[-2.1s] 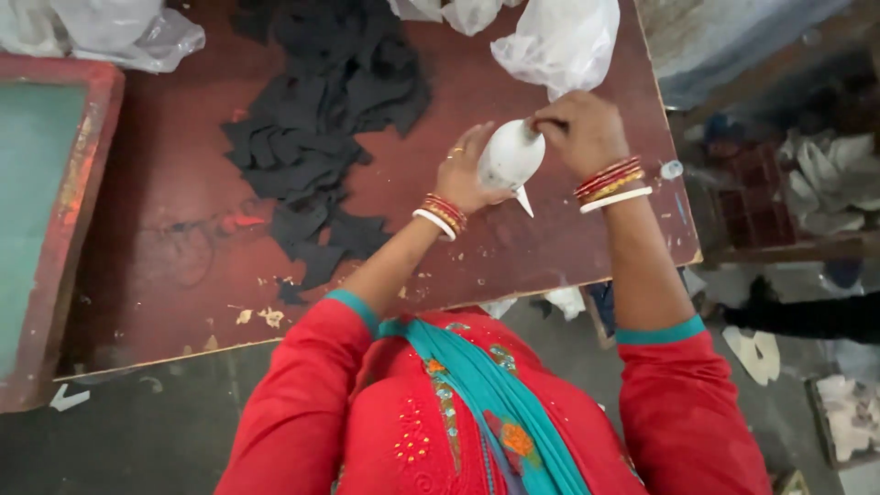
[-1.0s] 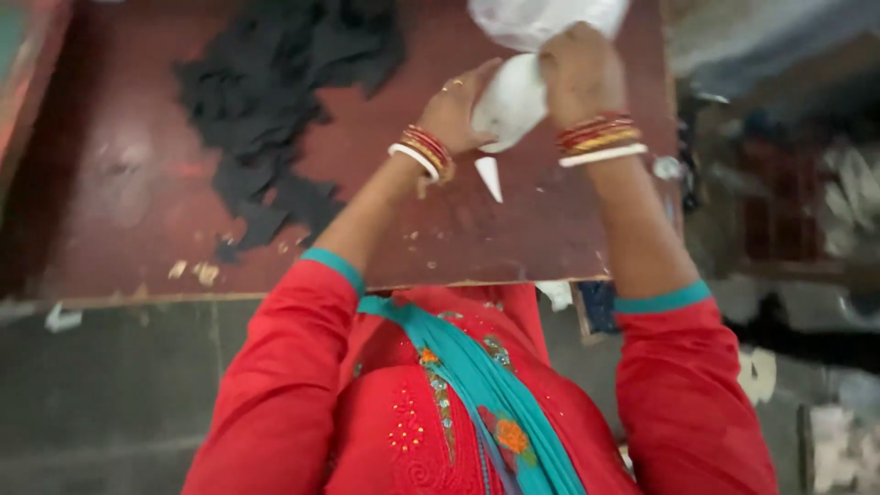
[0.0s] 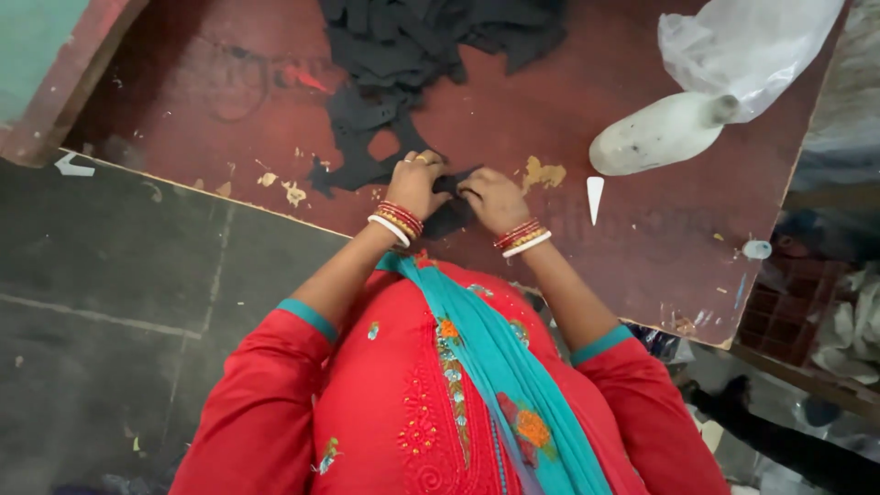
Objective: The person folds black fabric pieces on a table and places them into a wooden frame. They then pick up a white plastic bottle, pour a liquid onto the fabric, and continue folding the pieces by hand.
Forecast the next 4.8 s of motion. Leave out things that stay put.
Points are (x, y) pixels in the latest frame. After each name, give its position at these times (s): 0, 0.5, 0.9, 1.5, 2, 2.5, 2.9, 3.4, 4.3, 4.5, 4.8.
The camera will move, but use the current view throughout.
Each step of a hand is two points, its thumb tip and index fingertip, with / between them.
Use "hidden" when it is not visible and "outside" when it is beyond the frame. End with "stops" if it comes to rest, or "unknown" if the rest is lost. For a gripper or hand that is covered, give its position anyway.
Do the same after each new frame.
black fabric piece: (448, 186) (349, 148) (285, 125) (285, 125) (285, 125) (285, 125) (286, 117) (204, 112) stops
black fabric piece: (447, 220) (447, 220) (459, 209) (468, 192) (445, 180) (436, 179) (334, 169) (333, 159) (297, 154) (282, 158) (282, 158)
black fabric piece: hidden hidden hidden hidden hidden hidden (296, 159) (296, 159) (296, 159) (332, 173) (355, 179)
left hand: (446, 199)/(445, 172) (375, 169)/(365, 143) (428, 210)/(444, 190) (441, 202)/(449, 172) (421, 191)/(421, 160) (412, 192)/(413, 169) (276, 149)/(275, 128) (339, 171)/(335, 148) (304, 178)/(287, 157) (384, 198)/(381, 162) (391, 187)/(388, 172)
right hand: (465, 193)/(462, 188) (503, 194)/(503, 185) (482, 199)/(484, 189) (492, 179)/(491, 166) (455, 179)/(456, 171) (442, 209)/(439, 198) (468, 197)/(468, 186) (432, 183)/(431, 173) (434, 188)/(432, 179) (418, 188)/(415, 180) (410, 186)/(409, 179)

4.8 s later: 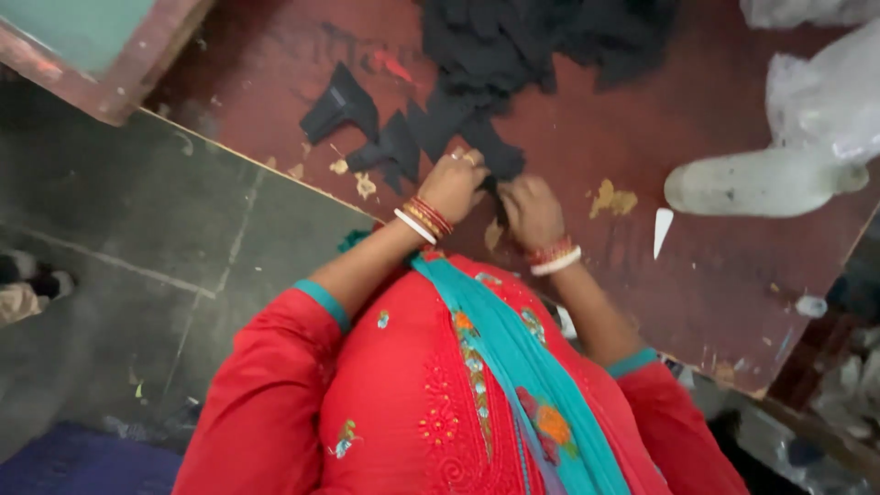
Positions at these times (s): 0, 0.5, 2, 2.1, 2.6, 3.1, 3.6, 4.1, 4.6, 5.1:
black fabric piece: (492, 191) (357, 91) (382, 94) (382, 94) (382, 94) (382, 94) (382, 94) (382, 94) hidden hidden
black fabric piece: hidden (483, 156) (545, 177) (542, 183) (536, 169) (515, 190) (387, 149) stops
black fabric piece: hidden hidden hidden hidden (523, 132) (522, 131) (542, 156) (543, 176) (378, 96) (382, 104)
left hand: (482, 194)/(482, 179) (415, 151)/(401, 93) (520, 192)/(524, 167) (516, 190)/(517, 174) (499, 145)/(497, 137) (502, 146)/(498, 133) (521, 158)/(519, 141) (511, 184)/(513, 163) (382, 107)/(332, 45) (485, 206)/(485, 185)
right hand: (504, 197)/(503, 190) (534, 200)/(535, 191) (542, 214)/(540, 204) (559, 213)/(559, 204) (536, 183)/(539, 176) (521, 214)/(519, 202) (585, 199)/(589, 191) (601, 220)/(607, 210) (565, 198)/(569, 189) (529, 208)/(528, 200)

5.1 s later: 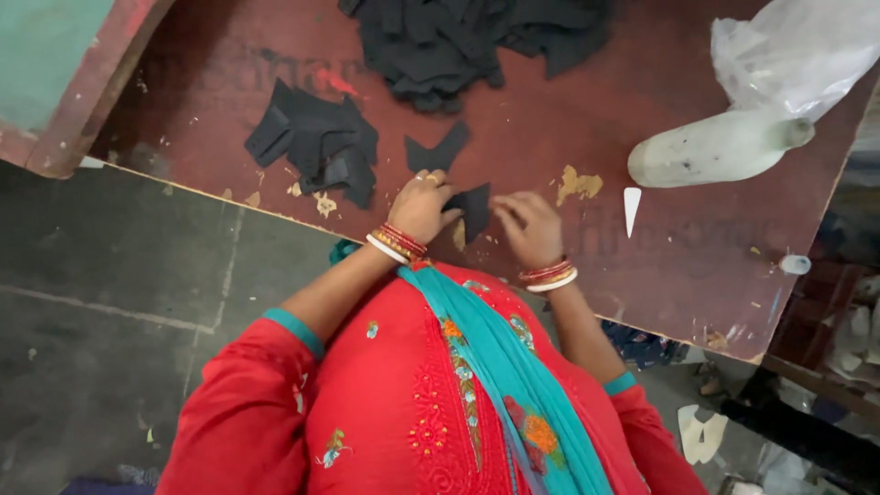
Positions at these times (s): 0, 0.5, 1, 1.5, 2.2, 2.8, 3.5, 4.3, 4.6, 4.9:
black fabric piece: (470, 209) (470, 205) (335, 161) (345, 165) (345, 165) hidden hidden hidden hidden hidden
black fabric piece: (436, 151) (436, 151) (436, 151) (473, 194) (475, 171) (344, 139) (314, 118) hidden hidden hidden
bunch of black fabric pieces: hidden hidden hidden hidden hidden (437, 88) (462, 76) (482, 165) (473, 144) (473, 144)
left hand: (459, 214)/(455, 194) (453, 221)/(457, 200) (404, 160)/(417, 135) (464, 177)/(488, 166) (455, 197)/(451, 177) (371, 167)/(376, 136) (458, 101)/(466, 61) (477, 147)/(487, 98) (475, 199)/(479, 179) (497, 192)/(499, 174)
right hand: (500, 211)/(498, 203) (473, 236)/(469, 226) (495, 203)/(494, 193) (512, 193)/(512, 184) (483, 198)/(481, 192) (502, 193)/(500, 183) (551, 217)/(553, 205) (561, 220)/(565, 207) (549, 213)/(551, 202) (532, 198)/(532, 189)

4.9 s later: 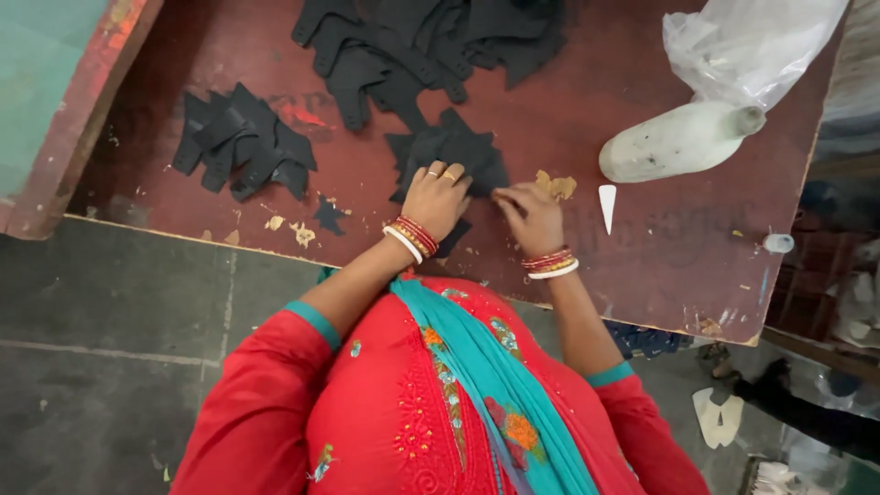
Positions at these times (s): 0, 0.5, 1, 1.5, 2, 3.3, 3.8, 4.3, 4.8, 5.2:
black fabric piece: (484, 175) (487, 177) (407, 190) (309, 164) (309, 164) hidden hidden hidden hidden hidden
black fabric piece: hidden hidden hidden (449, 186) (454, 160) (313, 172) (313, 172) (313, 172) hidden hidden
black fabric piece: hidden hidden hidden hidden hidden (425, 228) (398, 228) (388, 227) (408, 246) (412, 231)
left hand: (467, 199)/(467, 181) (466, 190)/(468, 180) (409, 200)/(397, 180) (420, 207)/(439, 184) (437, 202)/(450, 197) (398, 225)/(363, 204) (377, 228)/(376, 197) (374, 227)/(375, 198) (395, 242)/(412, 225) (402, 238)/(398, 217)
right hand: (503, 200)/(501, 191) (497, 213)/(494, 203) (522, 223)/(523, 213) (480, 202)/(478, 190) (509, 212)/(510, 201) (479, 215)/(478, 205) (424, 225)/(420, 215) (408, 235)/(400, 225) (441, 220)/(437, 210) (426, 231)/(422, 222)

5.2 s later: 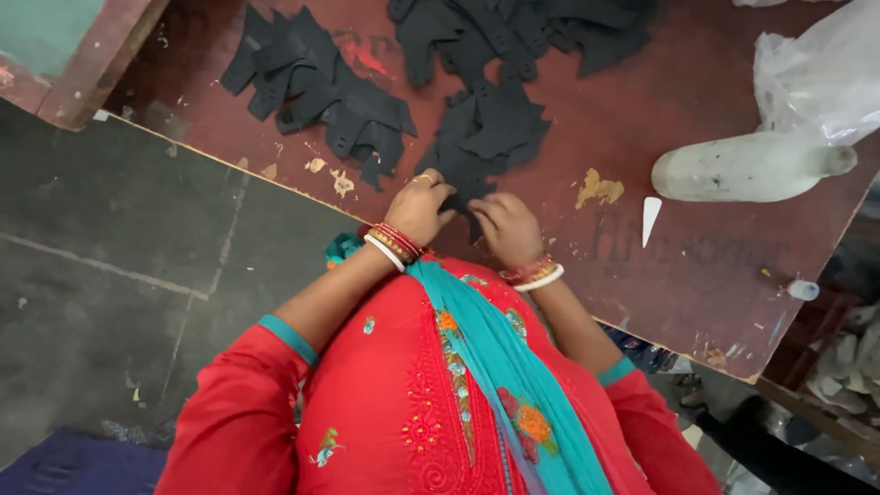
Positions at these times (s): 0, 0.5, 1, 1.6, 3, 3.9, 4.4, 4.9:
white plastic bottle: (748, 168) (748, 168) (748, 168) (783, 180) (822, 206) (797, 198) stops
bunch of black fabric pieces: (491, 131) (491, 131) (491, 131) (491, 131) (500, 126) (480, 116) stops
black fabric piece: (463, 209) (473, 211) (389, 128) (424, 150) hidden hidden hidden hidden
black fabric piece: hidden hidden hidden hidden hidden (410, 231) (410, 231) (455, 227)
left hand: (451, 214)/(452, 192) (452, 220)/(451, 198) (409, 146)/(366, 93) (757, 216)/(792, 140) (490, 118)/(510, 93) (504, 204)/(513, 156) (496, 192)/(497, 150) (443, 253)/(459, 222)
right hand: (479, 212)/(477, 202) (502, 223)/(499, 211) (636, 199)/(640, 192) (852, 167)/(859, 160) outside (523, 190)/(519, 179) (592, 206)/(593, 196) (593, 203)/(594, 190)

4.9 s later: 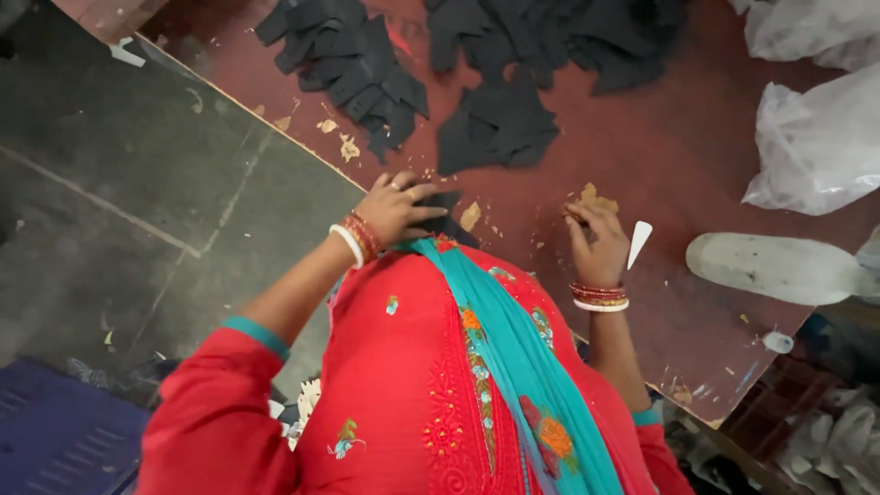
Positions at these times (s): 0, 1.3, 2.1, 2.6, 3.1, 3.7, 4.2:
bunch of black fabric pieces: (498, 127) (498, 127) (498, 127) (498, 127) (498, 127) (492, 120) (493, 157)
black fabric piece: (437, 214) (409, 140) (324, 109) stops
black fabric piece: hidden (433, 188) (433, 184) (413, 188) (413, 177) (364, 98) (364, 98)
left hand: (420, 237)/(442, 210) (403, 156)/(395, 136) (442, 187)/(403, 164) (404, 207)/(402, 171) (390, 191)/(386, 186) (470, 129)/(482, 107) (477, 178)/(484, 154)
right hand: (571, 217)/(575, 205) (422, 135)/(418, 131) (487, 155)/(481, 146) (431, 197)/(423, 188) (467, 205)/(462, 196) (560, 208)/(560, 197) (500, 169)/(498, 162)

